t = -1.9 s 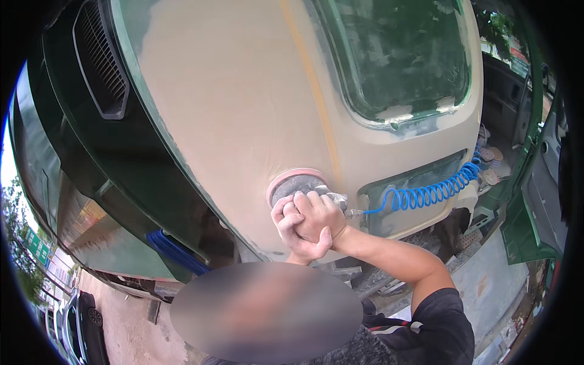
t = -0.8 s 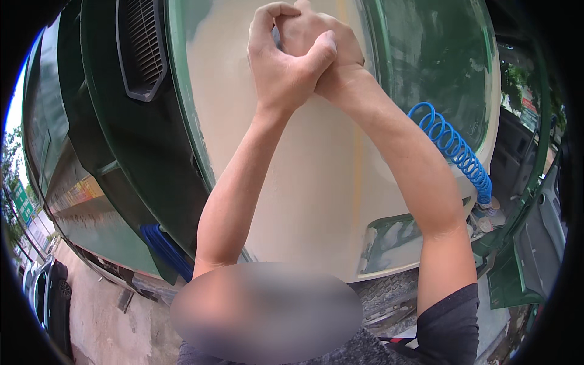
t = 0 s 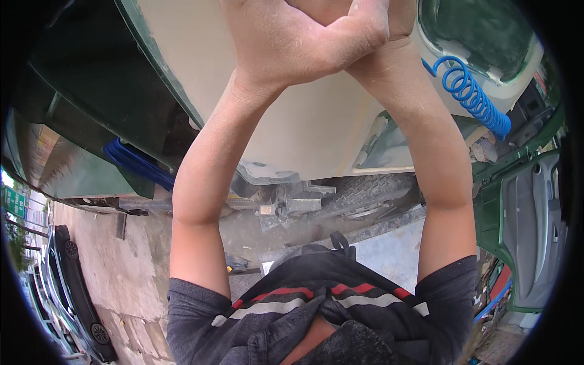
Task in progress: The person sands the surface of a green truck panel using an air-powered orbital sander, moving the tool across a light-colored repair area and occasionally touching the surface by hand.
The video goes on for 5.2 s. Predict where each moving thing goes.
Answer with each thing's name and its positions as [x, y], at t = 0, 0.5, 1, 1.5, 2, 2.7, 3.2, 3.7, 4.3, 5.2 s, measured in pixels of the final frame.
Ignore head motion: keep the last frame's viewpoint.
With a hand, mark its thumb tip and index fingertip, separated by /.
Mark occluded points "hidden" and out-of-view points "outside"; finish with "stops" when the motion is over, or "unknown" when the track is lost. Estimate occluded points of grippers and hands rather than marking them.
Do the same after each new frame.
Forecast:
gray orbital sander with pink pad: outside [297, 61] [302, 134] [297, 162] [295, 151] [302, 103] [308, 54] outside outside outside
blue coiled air hose: [473, 99] [449, 126] [434, 152] [422, 164] [417, 164] [419, 139] [431, 120] [466, 87] [481, 87] [496, 87]
left hand: [362, 3]/outside [346, 127]/[311, 84] [327, 182]/[305, 165] [316, 198]/[289, 180] [316, 192]/[288, 166] [338, 168]/[309, 117] [359, 131]/[321, 53] [370, 25]/outside unknown
right hand: outside [290, 76]/[306, 86] [293, 154]/[297, 151] [288, 178]/[290, 176] [286, 170]/[289, 167] [298, 129]/[303, 124] [301, 80]/[309, 72] outside unknown

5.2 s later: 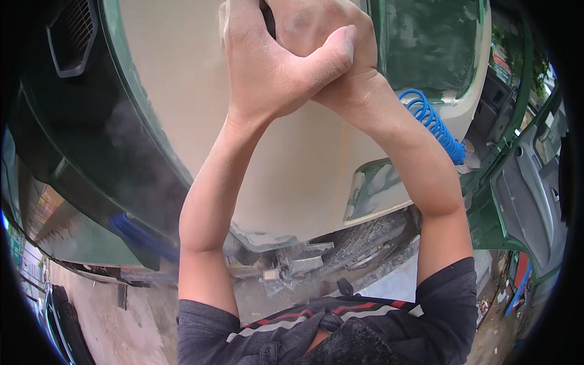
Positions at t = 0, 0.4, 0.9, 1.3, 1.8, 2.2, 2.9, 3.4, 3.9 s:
gray orbital sander with pink pad: [274, 18] [277, 40] [280, 66] [281, 67] [282, 68] [284, 69] [286, 3] [276, 50] [299, 93]
blue coiled air hose: [435, 126] [434, 136] [432, 147] [427, 104] [431, 126] [433, 145] [436, 139] [437, 134] [447, 151]
left hand: [348, 38]/outside outside [337, 112]/[292, 43] [349, 19]/outside unknown
right hand: [288, 24]/[286, 18] outside [284, 77]/[291, 72] [289, 7]/[293, 4] outside [278, 77]/[289, 75] outside [246, 59]/[257, 50] [278, 111]/[287, 104]

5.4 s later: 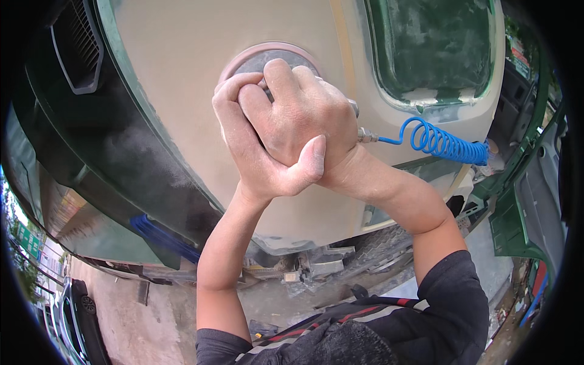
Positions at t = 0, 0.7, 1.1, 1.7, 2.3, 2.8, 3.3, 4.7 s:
gray orbital sander with pink pad: [272, 89] [298, 93] [298, 86] [297, 74] [312, 169] [307, 59] hidden hidden
blue coiled air hose: [442, 143] [444, 157] [429, 88] [449, 146] [442, 181] [458, 142] [455, 42] [449, 126]
left hand: [321, 144]/[257, 73] [349, 149]/[302, 83] [340, 11]/outside [347, 120]/[289, 46] [344, 217]/[309, 176] [359, 98]/[300, 33] outside [351, 56]/outside
right hand: [263, 109]/[265, 99] [291, 112]/[301, 104] [257, 3]/outside [279, 87]/[288, 80] [304, 195]/[309, 189] [295, 75]/[304, 64] outside [266, 40]/[272, 31]

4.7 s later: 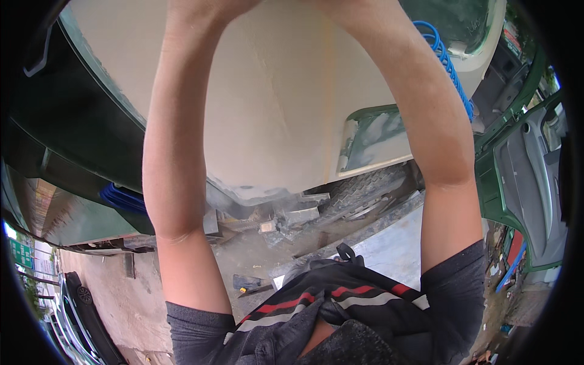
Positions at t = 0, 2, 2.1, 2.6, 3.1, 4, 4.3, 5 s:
gray orbital sander with pink pad: hidden hidden [218, 117] [242, 159] [252, 157] [259, 138] [235, 90] outside
blue coiled air hose: [447, 64] [413, 111] [408, 117] [402, 148] [415, 147] [433, 133] [429, 152] [406, 104]
left hand: outside [176, 80]/[123, 43] [197, 138]/[133, 106] [206, 193]/[225, 165] [260, 153]/[224, 169] [259, 129]/[234, 145] [236, 82]/[204, 92] unknown
right hand: outside [149, 69]/[152, 53] [164, 111]/[169, 103] [232, 186]/[228, 175] [297, 193]/[274, 164] [453, 113]/[459, 107] [444, 141]/[446, 129] [426, 103]/[429, 101]

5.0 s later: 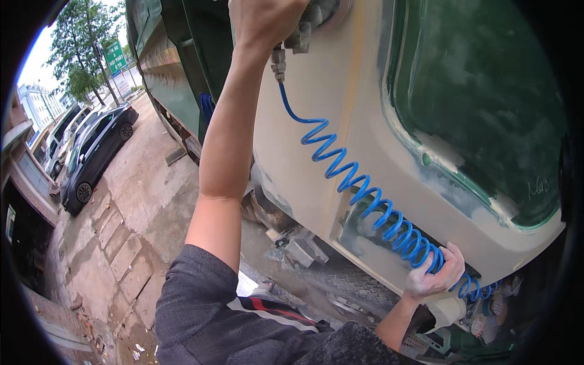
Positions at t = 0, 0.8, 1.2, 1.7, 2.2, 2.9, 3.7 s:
gray orbital sander with pink pad: [312, 16] [288, 97] [279, 132] [285, 28] hidden hidden [280, 69]
blue coiled air hose: [376, 205] [362, 166] [374, 245] [355, 196] [354, 172] [359, 168] [354, 216]
left hand: outside outside [285, 133]/[267, 126] outside outside outside [269, 49]/[250, 41]

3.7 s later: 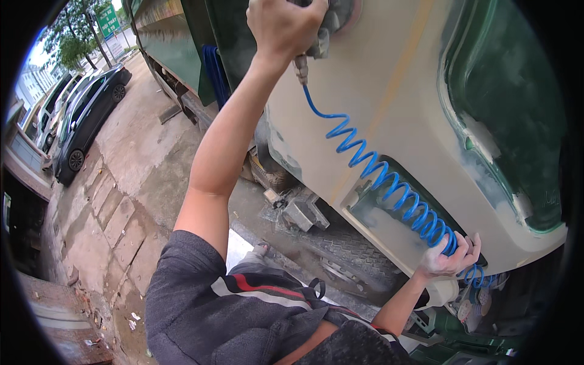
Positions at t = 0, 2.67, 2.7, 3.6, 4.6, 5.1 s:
gray orbital sander with pink pad: [327, 18] hidden hidden outside outside [283, 95]
blue coiled air hose: [394, 189] [411, 177] [414, 172] [425, 147] [432, 171] [390, 217]

